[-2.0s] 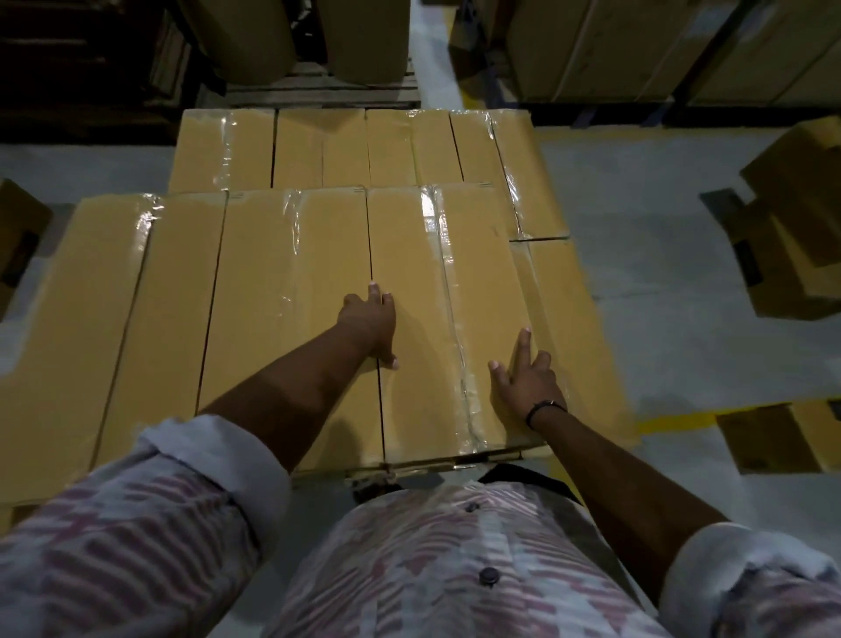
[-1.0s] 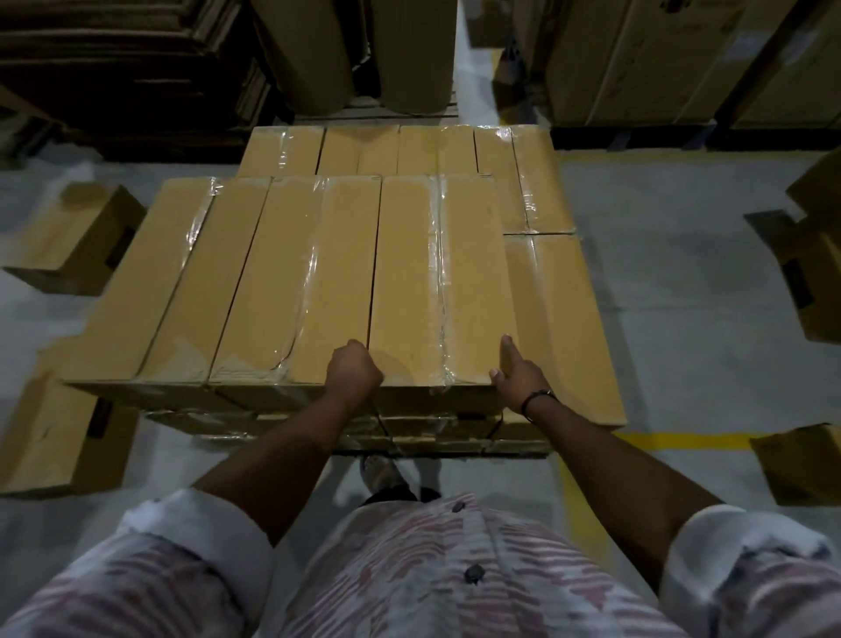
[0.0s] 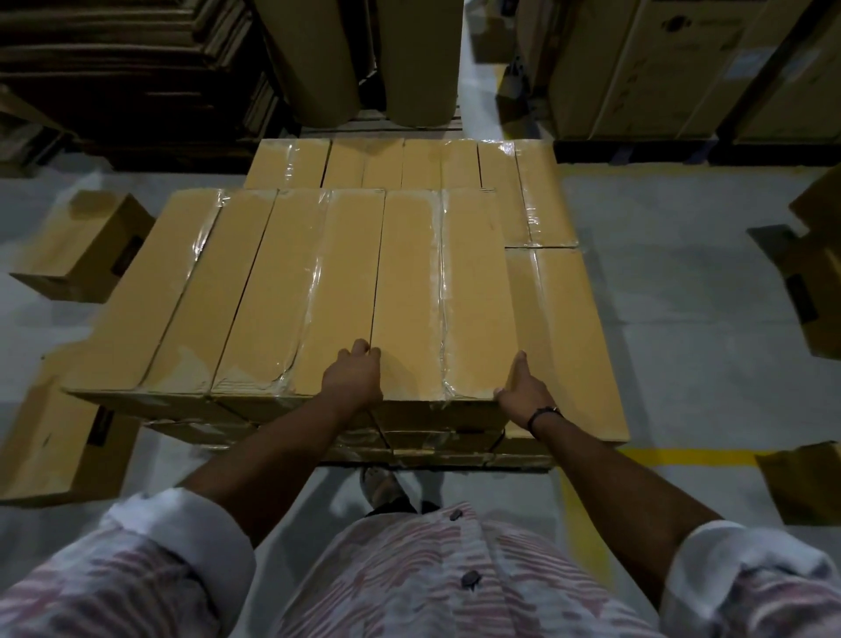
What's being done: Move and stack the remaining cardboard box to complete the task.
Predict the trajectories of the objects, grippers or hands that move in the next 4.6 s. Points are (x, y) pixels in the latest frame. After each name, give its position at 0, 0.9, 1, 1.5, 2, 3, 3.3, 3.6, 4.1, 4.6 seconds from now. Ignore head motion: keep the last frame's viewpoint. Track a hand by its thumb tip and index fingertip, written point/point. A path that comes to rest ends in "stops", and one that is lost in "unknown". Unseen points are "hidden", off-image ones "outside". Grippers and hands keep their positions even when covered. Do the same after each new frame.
long taped brown cardboard box: (66, 434) (66, 434) (66, 434) (66, 434) (66, 434) (66, 434) (66, 434) (66, 434) (78, 412) (72, 416)
left hand: (376, 394)/(372, 355) (369, 385)/(371, 354) (368, 389)/(368, 373) (291, 410)/(288, 410) (43, 458)/(48, 448) outside outside outside (14, 415)/(21, 402) (14, 409)/(8, 391)
right hand: (497, 389)/(525, 347) (459, 387)/(484, 349) (456, 385)/(481, 352) (355, 382)/(376, 342) (99, 410)/(128, 363) outside outside outside (45, 405)/(76, 389) (25, 416)/(61, 388)

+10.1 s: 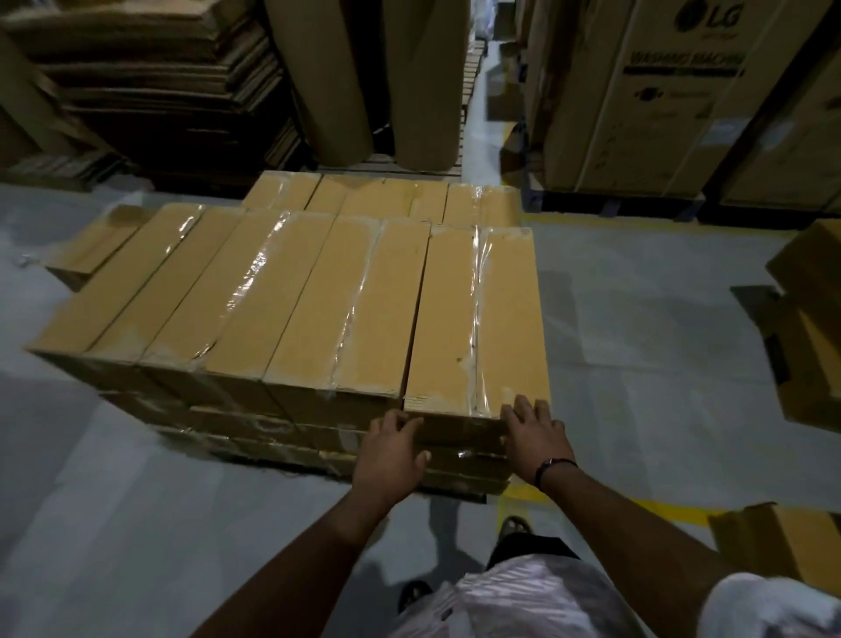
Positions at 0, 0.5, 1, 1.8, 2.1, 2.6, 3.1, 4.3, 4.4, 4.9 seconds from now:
long taped brown cardboard box: (476, 326) (480, 323) (486, 323) (476, 324) (472, 322) (473, 320) (471, 320) (473, 310) stops
left hand: (429, 450)/(419, 414) (447, 427)/(439, 394) (410, 419)/(411, 385) (410, 419)/(401, 381) (404, 414)/(401, 372) (406, 411)/(402, 376) (409, 401)/(404, 358) (405, 394)/(412, 320) stops
right hand: (505, 436)/(507, 412) (517, 430)/(516, 415) (531, 430)/(524, 394) (516, 429)/(530, 398) (518, 424)/(525, 401) (515, 419)/(524, 400) (510, 418)/(522, 400) (453, 397)/(463, 362) (456, 389)/(465, 353) (464, 351)/(469, 321)

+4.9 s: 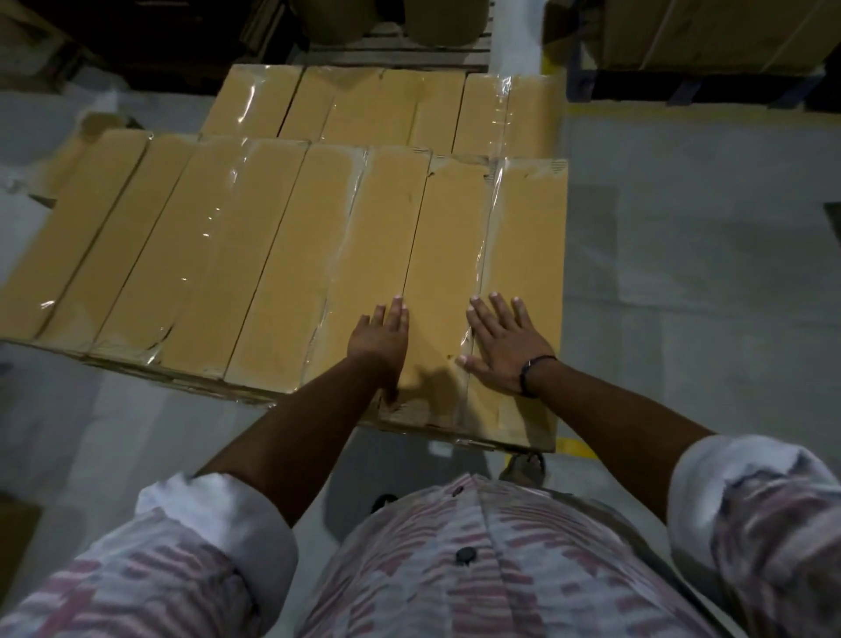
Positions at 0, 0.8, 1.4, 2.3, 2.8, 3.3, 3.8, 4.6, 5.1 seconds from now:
long taped brown cardboard box: (482, 289) (489, 284) (481, 283) (477, 281) (475, 286) (472, 296) (475, 316) stops
left hand: (394, 400)/(402, 303) (447, 366)/(407, 298) (442, 283)/(423, 224) (438, 287)/(425, 219) (437, 286)/(423, 221) (410, 349)/(405, 302) (396, 443)/(390, 371) (381, 424)/(379, 405) (378, 418)/(378, 404)
right hand: (460, 353)/(472, 306) (479, 409)/(466, 356) (457, 284)/(476, 249) (437, 311)/(468, 278) (433, 349)/(466, 312) (442, 407)/(470, 359) (484, 469)/(485, 418) (542, 455)/(518, 431) (530, 452)/(517, 429)

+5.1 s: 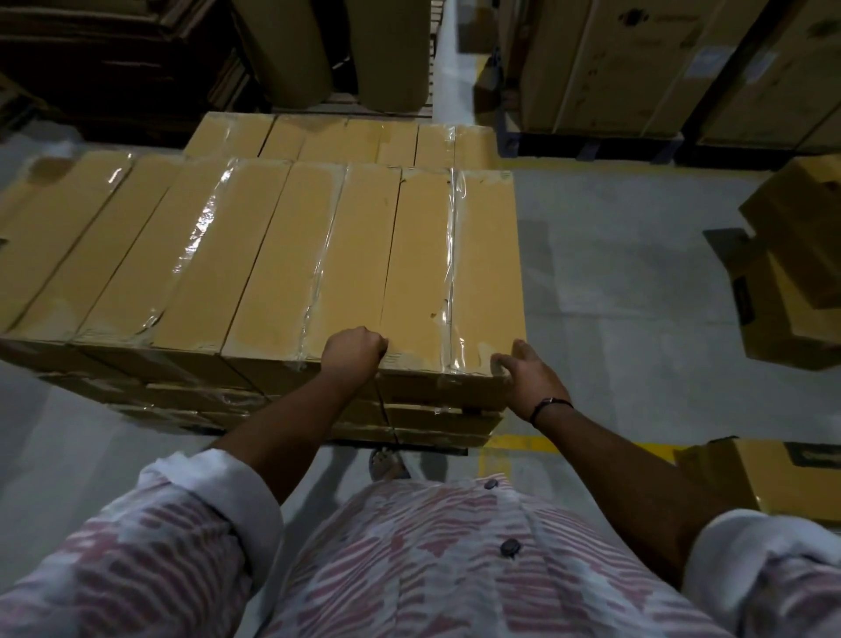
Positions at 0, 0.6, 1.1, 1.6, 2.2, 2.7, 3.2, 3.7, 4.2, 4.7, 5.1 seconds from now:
left hand: (375, 369)/(374, 357) (392, 339)/(379, 322) (398, 316)/(398, 259) (394, 298)/(398, 231) (398, 277)/(401, 214) (417, 260)/(406, 203) (421, 258)/(408, 205) (422, 260)/(407, 205) (412, 245)/(405, 209) (455, 270)/(444, 241) (507, 282)/(490, 253)
right hand: (509, 383)/(496, 367) (503, 370)/(514, 332) (474, 324)/(482, 290) (441, 295)/(449, 274) (441, 266)/(450, 248) (443, 230)/(452, 215) (439, 194)/(451, 180) (438, 223)/(450, 208) (434, 271)/(446, 257) (515, 262)/(539, 264) (521, 263)/(518, 277)

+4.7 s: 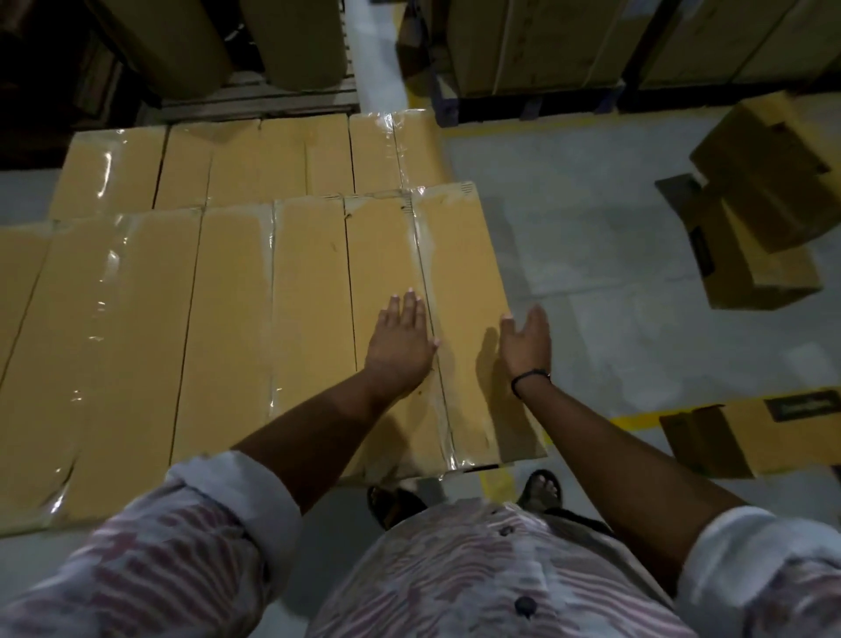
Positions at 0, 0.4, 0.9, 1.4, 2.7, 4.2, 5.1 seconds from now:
left hand: (438, 336)/(418, 298) (501, 340)/(474, 304) (538, 301)/(502, 271) (549, 200)/(520, 179) outside outside unknown
right hand: (507, 315)/(532, 307) (515, 316)/(509, 323) (586, 275)/(571, 282) (573, 192)/(566, 181) outside (799, 13)/(797, 35) unknown

